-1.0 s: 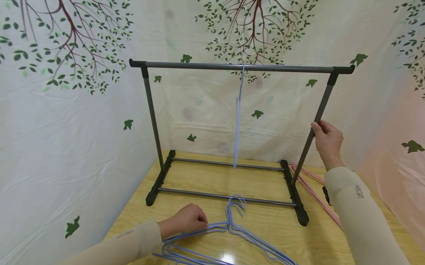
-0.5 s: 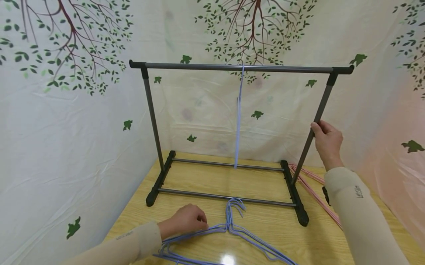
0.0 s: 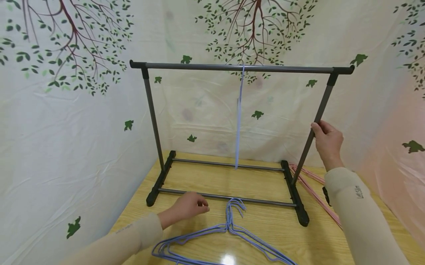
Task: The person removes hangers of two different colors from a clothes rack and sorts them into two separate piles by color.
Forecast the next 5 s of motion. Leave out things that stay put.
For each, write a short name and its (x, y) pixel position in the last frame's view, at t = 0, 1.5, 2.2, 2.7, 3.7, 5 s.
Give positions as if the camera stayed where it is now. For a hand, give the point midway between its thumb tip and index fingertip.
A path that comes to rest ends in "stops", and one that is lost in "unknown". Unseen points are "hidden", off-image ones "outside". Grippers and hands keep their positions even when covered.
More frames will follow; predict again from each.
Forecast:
light blue wire hanger: (239, 118) (239, 118) (235, 118) (234, 113) (237, 113) (231, 147)
left hand: (209, 208) (240, 115) (238, 118) (229, 114) (222, 120) (213, 149)

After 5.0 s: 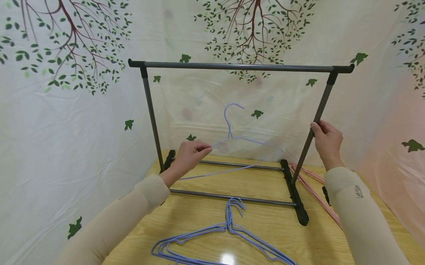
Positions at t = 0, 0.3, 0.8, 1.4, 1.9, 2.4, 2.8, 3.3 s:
light blue wire hanger: (230, 146) (230, 156) (230, 174) (230, 202) (233, 218) (230, 225) (227, 228) (227, 231)
left hand: (213, 149) (212, 158) (210, 174) (208, 198) (211, 215) (211, 222) (210, 224) (210, 228)

